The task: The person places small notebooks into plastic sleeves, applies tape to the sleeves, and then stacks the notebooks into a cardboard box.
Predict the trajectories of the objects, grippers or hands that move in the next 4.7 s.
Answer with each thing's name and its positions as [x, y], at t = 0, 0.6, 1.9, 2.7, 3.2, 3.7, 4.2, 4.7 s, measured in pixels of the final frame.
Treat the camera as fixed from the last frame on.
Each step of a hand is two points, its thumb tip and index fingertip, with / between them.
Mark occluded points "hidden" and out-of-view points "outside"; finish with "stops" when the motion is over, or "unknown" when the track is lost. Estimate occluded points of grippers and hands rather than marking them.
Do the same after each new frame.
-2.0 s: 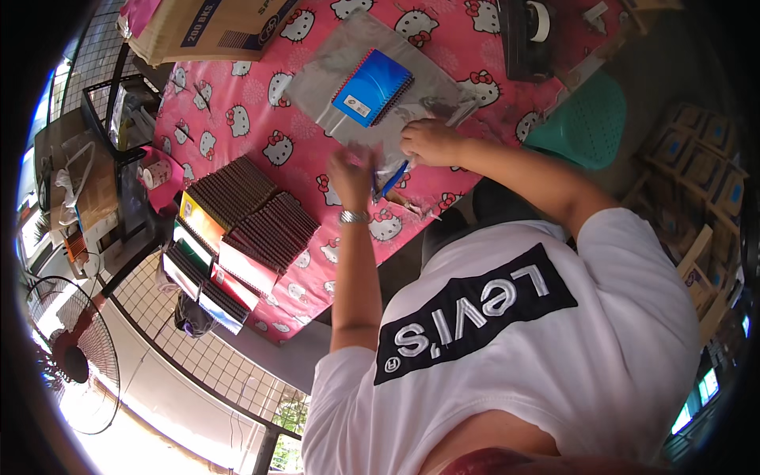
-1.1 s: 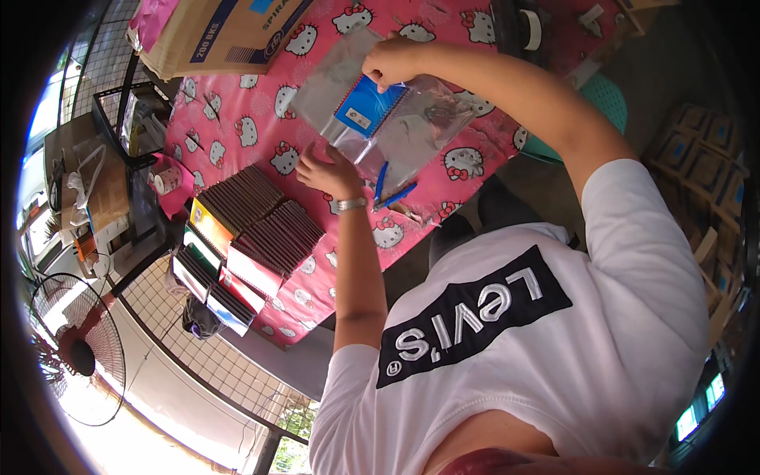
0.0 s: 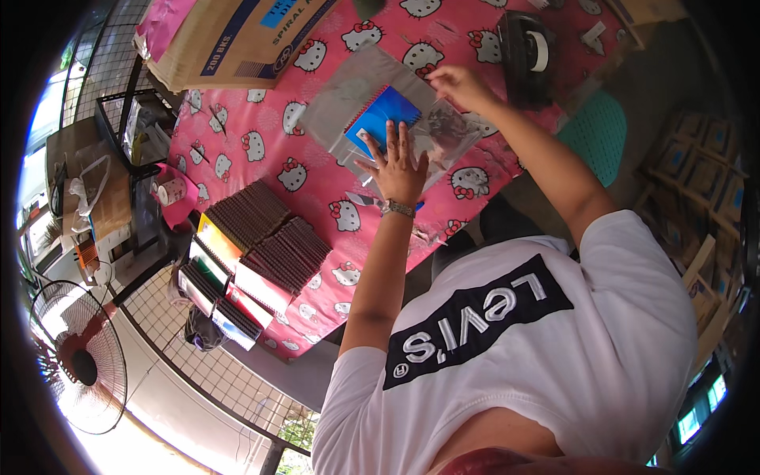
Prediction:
left hand: [426, 156]/[402, 123] [411, 149]/[394, 124] [360, 123]/[345, 123] [378, 132]/[355, 114] [369, 124]/[364, 119] [381, 120]/[373, 128] [384, 128]/[370, 124] [385, 148]/[375, 130]
right hand: [432, 82]/[430, 79] [347, 84]/[345, 83] [373, 118]/[367, 113] [373, 117]/[365, 114] [404, 166]/[391, 140] [393, 161]/[384, 129] [537, 89]/[534, 89] [375, 130]/[386, 123]

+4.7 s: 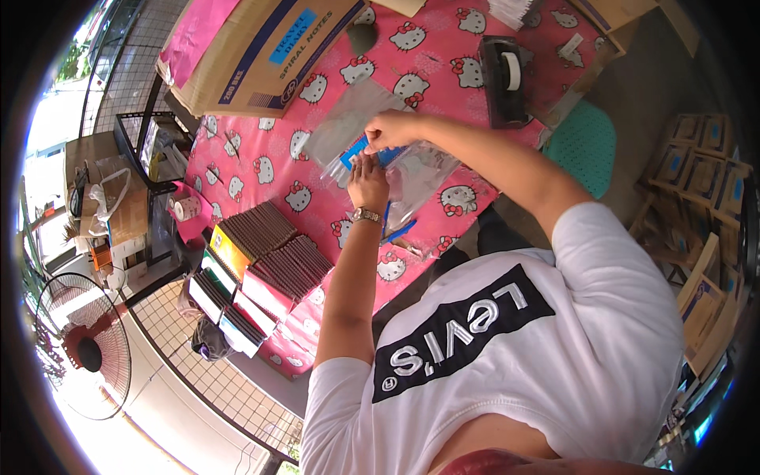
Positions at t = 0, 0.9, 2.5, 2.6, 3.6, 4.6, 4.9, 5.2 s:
stack of small spiral notebooks with blue cover: [373, 152] [390, 158] [408, 162] [407, 162] [396, 168] [424, 173] stops
clear plastic sleeve: [373, 154] [390, 158] [408, 162] [407, 162] [396, 168] [424, 173] [425, 177] [425, 168]
left hand: [382, 170]/[372, 154] [379, 185]/[370, 165] [396, 173]/[390, 165] [396, 171]/[389, 162] [379, 184]/[381, 177] [389, 176]/[396, 154] [406, 173]/[416, 158] [418, 162]/[420, 150]
right hand: [371, 153]/[381, 147] [364, 137]/[385, 136] [512, 104]/[513, 107] [515, 105]/[514, 108] [406, 177]/[386, 148] [452, 165]/[439, 143] [449, 171]/[435, 145] [437, 162]/[431, 153]

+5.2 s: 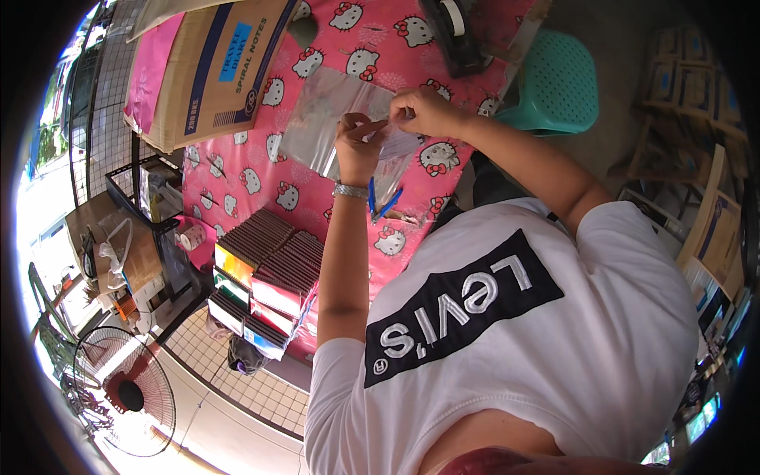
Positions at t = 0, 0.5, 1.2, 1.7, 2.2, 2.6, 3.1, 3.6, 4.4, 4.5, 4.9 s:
stack of small spiral notebooks with blue cover: [394, 140] [393, 156] [394, 137] [397, 143] [398, 139] [396, 138] [396, 141] [389, 120] hidden hidden hidden
clear plastic sleeve: [392, 137] [393, 156] [394, 137] [397, 143] [398, 139] [396, 138] [396, 141] [389, 120] hidden hidden hidden
left hand: [383, 133]/[382, 120] [393, 156]/[386, 148] [388, 149]/[377, 134] [387, 149]/[380, 134] [385, 145]/[366, 134] [384, 147]/[369, 138] [386, 147]/[371, 138] [358, 121]/[347, 111] [254, 336]/[251, 330] [242, 348]/[240, 344] [235, 307]/[232, 309]
right hand: [402, 128]/[394, 120] [402, 148]/[408, 138] [481, 74]/[481, 77] [388, 133]/[393, 106] [406, 110]/[396, 98] [380, 115]/[376, 120] [385, 130]/[399, 125] [407, 122]/[389, 78] outside [215, 145]/[209, 139] [223, 268]/[219, 258]

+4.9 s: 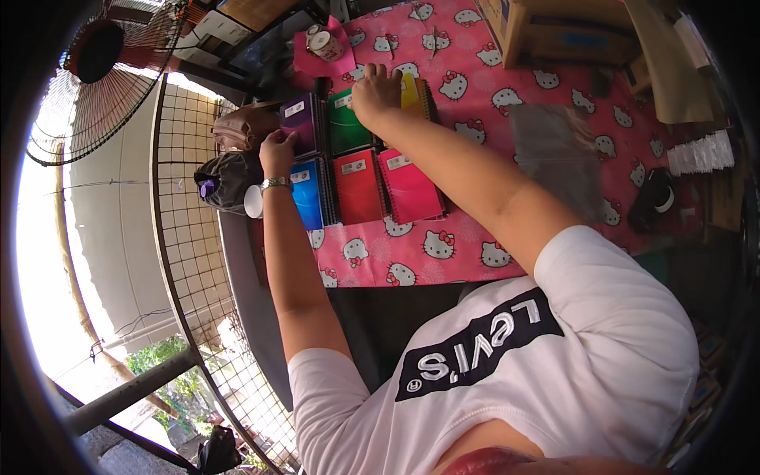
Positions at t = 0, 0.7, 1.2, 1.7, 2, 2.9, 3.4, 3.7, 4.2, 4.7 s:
stack of assorted-color spiral notebooks: hidden [327, 166] [382, 189] [363, 211] [369, 260] [389, 288] [434, 287] [478, 294] [589, 199] [578, 194]
green spiral notebook: [348, 121] [401, 99] [338, 128] [360, 201] [362, 271] hidden hidden hidden hidden hidden
pink spiral notebook: [411, 185] [411, 185] [411, 185] [422, 197] [373, 244] hidden hidden hidden hidden hidden
red spiral notebook: [357, 186] [357, 186] [357, 186] [357, 186] [357, 186] [387, 296] [437, 289] hidden hidden hidden
blue spiral notebook: [305, 196] [305, 196] [305, 196] [305, 196] [305, 196] [305, 196] [280, 244] [473, 292] [573, 206] hidden
left hand: [297, 130]/[286, 129] [321, 171]/[307, 156] [353, 191]/[367, 169] [344, 229]/[349, 202] [337, 274]/[354, 245] [365, 289]/[371, 268] [400, 272]/[412, 253] [412, 273]/[434, 250] [567, 195]/[555, 170] [557, 213]/[559, 169]
right hand: [359, 93]/[365, 82] [395, 93]/[421, 71] [344, 129]/[343, 98] [435, 189]/[455, 176] [361, 207]/[379, 176] [315, 235]/[312, 227] [302, 239]/[292, 238] [451, 248]/[439, 252] [572, 216]/[590, 175] [566, 214]/[584, 177]

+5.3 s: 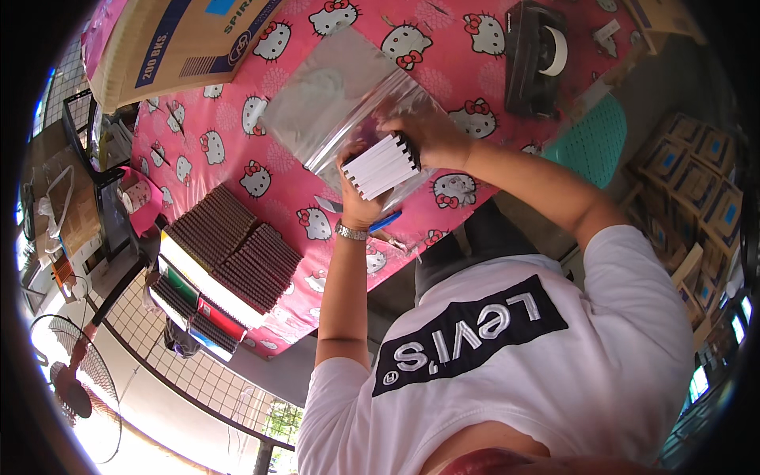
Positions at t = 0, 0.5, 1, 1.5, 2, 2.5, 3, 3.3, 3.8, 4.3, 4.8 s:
stack of assorted-color spiral notebooks: [381, 166] [384, 168] [353, 130] [355, 127] [354, 125] [354, 125] [353, 123] [352, 124] [346, 128] [347, 123] [346, 111]
clear plastic sleeve: [356, 119] [356, 119] [356, 119] [356, 119] [362, 141] [353, 126] [354, 122] [346, 119] [343, 128] [343, 126] [342, 113]
blue spiral notebook: hidden hidden [354, 129] [355, 126] [354, 125] [354, 125] [353, 123] [352, 124] [346, 128] [347, 123] [346, 111]
left hand: [395, 179]/[364, 146] [395, 178]/[367, 146] [333, 123]/[329, 111] [334, 114]/[331, 106] [380, 188]/[352, 182] [379, 159]/[353, 138] [409, 156]/[375, 123] [409, 157]/[375, 122] [342, 132]/[323, 113] [348, 132]/[330, 116] [347, 126]/[343, 125]
right hand: [404, 174]/[384, 125] [409, 212]/[388, 125] [379, 121]/[384, 111] [383, 165]/[384, 144] [366, 182]/[361, 176] [371, 109]/[371, 103] [364, 67]/[371, 70] [314, 70]/[314, 62] [337, 107]/[323, 101] [360, 105]/[360, 100] [351, 181]/[337, 143]

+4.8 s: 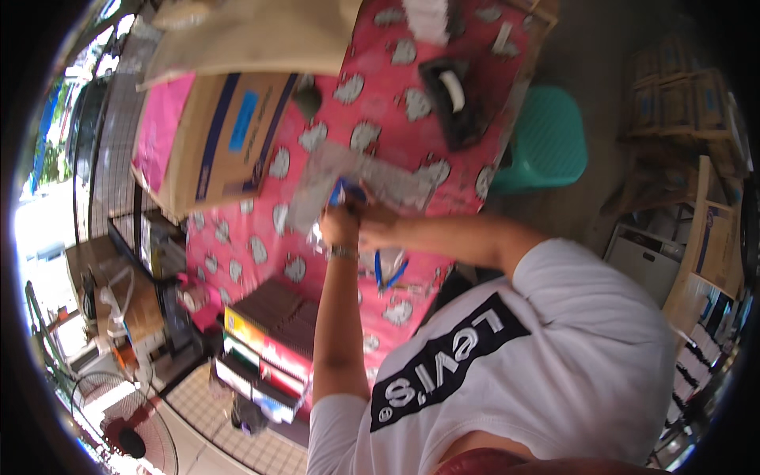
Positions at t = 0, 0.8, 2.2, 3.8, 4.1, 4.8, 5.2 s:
stack of assorted-color spiral notebooks: [346, 197] [344, 203] [371, 206] [397, 218] [393, 227] [383, 202] [387, 202]
clear plastic sleeve: [343, 199] [343, 206] [371, 207] [399, 220] [394, 228] [384, 202] [388, 202]
blue spiral notebook: [346, 197] [344, 203] [367, 192] hidden hidden hidden hidden
left hand: [350, 208]/[348, 209] [359, 218]/[341, 204] [319, 205]/[345, 210] [387, 225]/[380, 207] [380, 217]/[373, 215] [377, 216]/[364, 199] [379, 216]/[370, 200]
right hand: [364, 247]/[346, 221] [475, 147]/[477, 148] [383, 189]/[385, 203] [409, 219]/[394, 205] [391, 211]/[400, 204] [472, 156]/[470, 157] [368, 213]/[373, 193]

